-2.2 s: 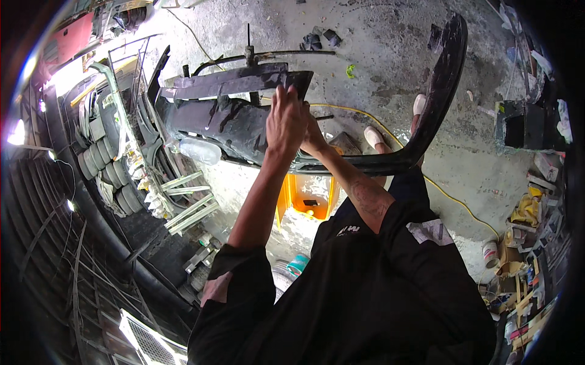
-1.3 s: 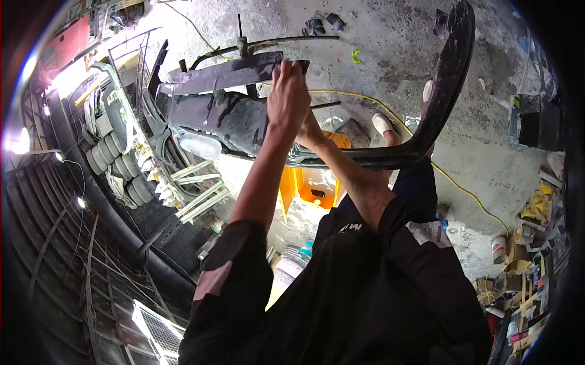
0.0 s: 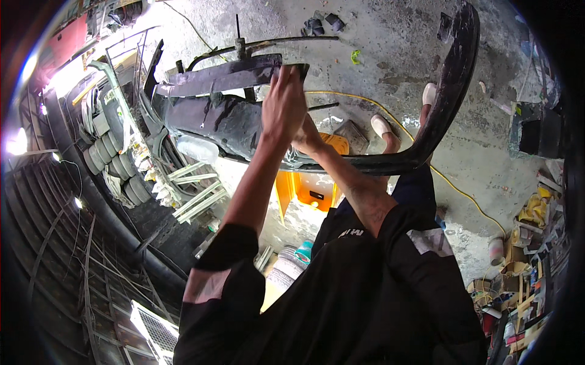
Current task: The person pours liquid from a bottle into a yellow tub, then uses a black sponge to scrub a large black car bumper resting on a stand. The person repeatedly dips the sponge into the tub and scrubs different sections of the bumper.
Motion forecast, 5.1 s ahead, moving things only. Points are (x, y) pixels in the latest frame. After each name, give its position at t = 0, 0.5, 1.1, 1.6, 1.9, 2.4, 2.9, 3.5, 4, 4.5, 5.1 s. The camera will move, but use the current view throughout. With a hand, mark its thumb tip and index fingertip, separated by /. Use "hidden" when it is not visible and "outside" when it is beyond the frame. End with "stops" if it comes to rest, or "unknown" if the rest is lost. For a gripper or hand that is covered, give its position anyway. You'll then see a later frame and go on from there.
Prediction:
black sponge: (291, 73) (293, 89) (291, 89) (288, 68) (296, 70) (282, 103) (292, 67) (298, 60) (282, 97) (254, 117) (274, 112)
left hand: (302, 86)/(298, 71) (306, 97)/(303, 90) (304, 100)/(299, 87) (296, 80)/(293, 64) (303, 80)/(301, 62) (293, 112)/(288, 96) (299, 79)/(294, 62) (302, 65)/(300, 58) (296, 104)/(292, 83) (263, 117)/(254, 109) (282, 110)/(274, 94)
right hand: (275, 126)/(279, 103) (282, 123)/(287, 100) (279, 122)/(289, 97) (263, 130)/(272, 105) (274, 128)/(278, 106) (276, 127)/(284, 102) (268, 132)/(272, 107) (272, 129)/(284, 105) (275, 129)/(283, 109) (308, 102)/(313, 93) (313, 63)/(309, 67)

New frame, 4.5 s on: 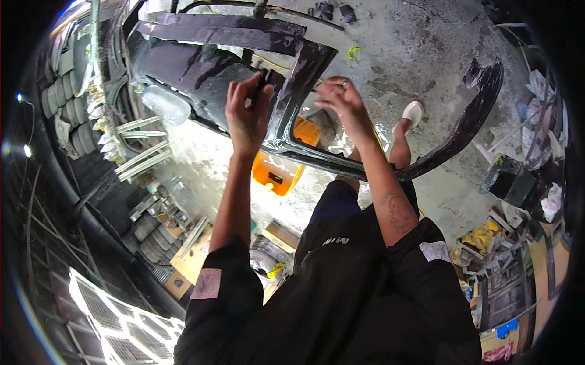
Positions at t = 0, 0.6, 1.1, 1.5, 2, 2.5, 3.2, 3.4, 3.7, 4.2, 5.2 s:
black sponge: (260, 85) (289, 87) (300, 58) (296, 51) (314, 50) (306, 72) (306, 78) (324, 57) (323, 61) (329, 50) (242, 143)
left hand: (271, 88)/(261, 76) (299, 88)/(297, 68) (311, 73)/(313, 59) (302, 60)/(296, 46) (321, 61)/(326, 38) (313, 89)/(319, 66) (317, 91)/(319, 70) (330, 73)/(335, 55) (331, 76)/(334, 58) (331, 62)/(335, 44) (244, 148)/(236, 135)
right hand: (326, 89)/(328, 80) (342, 51)/(333, 53) (333, 61)/(326, 59) (339, 63)/(333, 59) (338, 63)/(339, 57) (331, 64)/(334, 58) (336, 67)/(338, 61) (339, 67)/(341, 60) (337, 67)/(339, 60) (334, 66)/(337, 60) (331, 56)/(339, 53)

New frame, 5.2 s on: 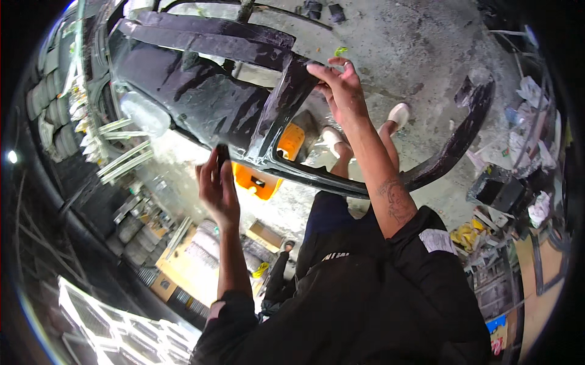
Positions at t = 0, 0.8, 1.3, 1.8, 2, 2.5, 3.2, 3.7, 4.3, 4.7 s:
black sponge: (222, 159) (230, 180) (234, 191) (256, 117) (242, 141) (246, 149) (247, 149) (254, 129) (299, 56) (293, 70)
left hand: (225, 165)/(216, 150) (280, 152)/(281, 150) (232, 188)/(240, 175) (253, 126)/(253, 110) (236, 143)/(236, 130) (236, 144)/(237, 131) (237, 144)/(237, 131) (250, 140)/(245, 124) (305, 65)/(309, 54) (306, 76)/(307, 67)
right hand: (318, 64)/(327, 59) (358, 39)/(353, 48) (321, 85)/(319, 82) (335, 46)/(330, 51) (316, 67)/(322, 50) (291, 118)/(301, 76) (301, 109)/(303, 78) (308, 64)/(310, 68) (338, 57)/(319, 57) (317, 59)/(311, 69)

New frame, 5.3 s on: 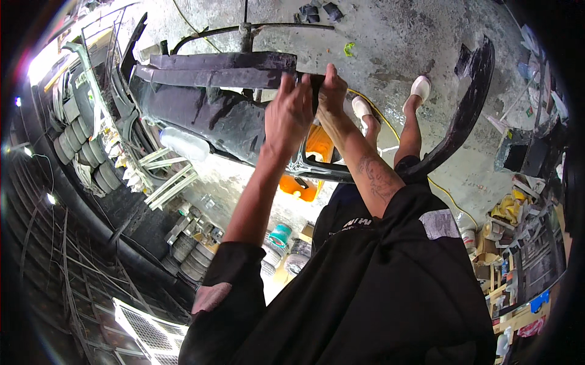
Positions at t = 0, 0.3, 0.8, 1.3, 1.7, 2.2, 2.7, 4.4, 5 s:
black sponge: (297, 83) (296, 77) (302, 85) (307, 79) (285, 59) (305, 76) (302, 59) (299, 81) (301, 48)
left hand: (309, 85)/(309, 76) (308, 81)/(307, 75) (314, 85)/(310, 86) (312, 79)/(313, 76) (293, 62)/(285, 49) (309, 79)/(306, 77) (303, 66)/(302, 57) (313, 87)/(313, 77) (305, 55)/(308, 45)
right hand: (325, 63)/(315, 73) (330, 61)/(317, 72) (330, 60)/(321, 73) (334, 62)/(320, 72) (338, 59)/(323, 69) (335, 58)/(322, 67) (332, 58)/(314, 75) (340, 59)/(321, 70) (335, 60)/(316, 73)

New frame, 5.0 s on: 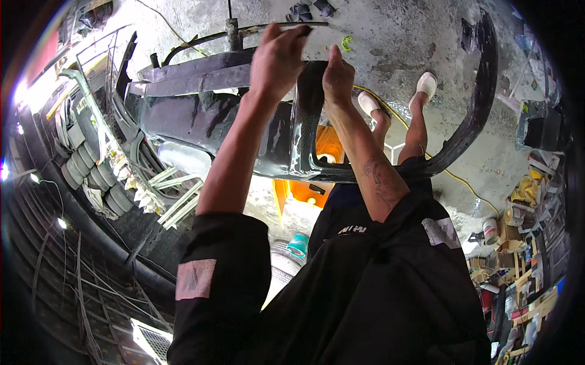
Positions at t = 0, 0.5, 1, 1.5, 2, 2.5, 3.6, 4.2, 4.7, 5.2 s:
black sponge: (298, 34) (298, 59) (292, 46) (301, 51) (295, 52) (299, 49) (308, 43) (301, 58) (305, 70) (300, 45)
left hand: (303, 40)/(305, 29) (308, 72)/(309, 62) (295, 50)/(294, 44) (303, 65)/(301, 62) (300, 57)/(300, 48) (302, 62)/(301, 57) (312, 48)/(309, 46) (306, 65)/(304, 56) (319, 73)/(318, 69) (305, 51)/(302, 50)
right hand: (337, 46)/(319, 63) (338, 46)/(325, 61) (342, 46)/(328, 62) (335, 47)/(318, 66) (348, 48)/(332, 64) (326, 53)/(314, 65) (335, 46)/(315, 64) (335, 46)/(319, 62) (344, 48)/(330, 60) (330, 47)/(313, 63)

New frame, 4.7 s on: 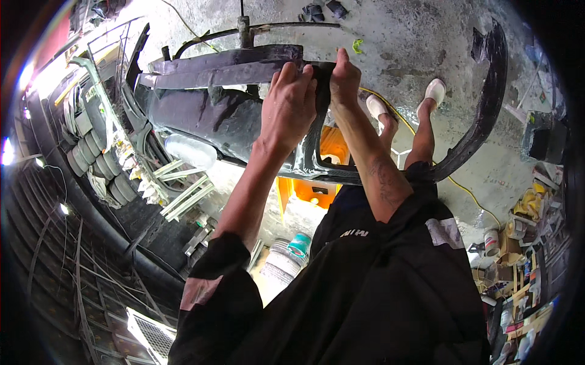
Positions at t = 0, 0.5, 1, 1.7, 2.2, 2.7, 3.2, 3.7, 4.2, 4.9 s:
black sponge: (302, 73) (297, 48) (301, 67) (307, 37) (305, 63) (295, 51) (252, 78) (261, 98) (269, 89) (277, 63)
left hand: (315, 76)/(315, 72) (302, 54)/(299, 53) (312, 74)/(313, 64) (306, 48)/(306, 40) (312, 68)/(309, 58) (300, 65)/(297, 59) (256, 86)/(252, 75) (265, 105)/(258, 91) (274, 96)/(268, 79) (274, 72)/(273, 60)
right hand: (341, 51)/(328, 63) (328, 50)/(312, 66) (330, 49)/(318, 66) (333, 49)/(313, 62) (341, 49)/(325, 59) (328, 53)/(313, 66) (326, 45)/(325, 70) (337, 48)/(332, 68) stops

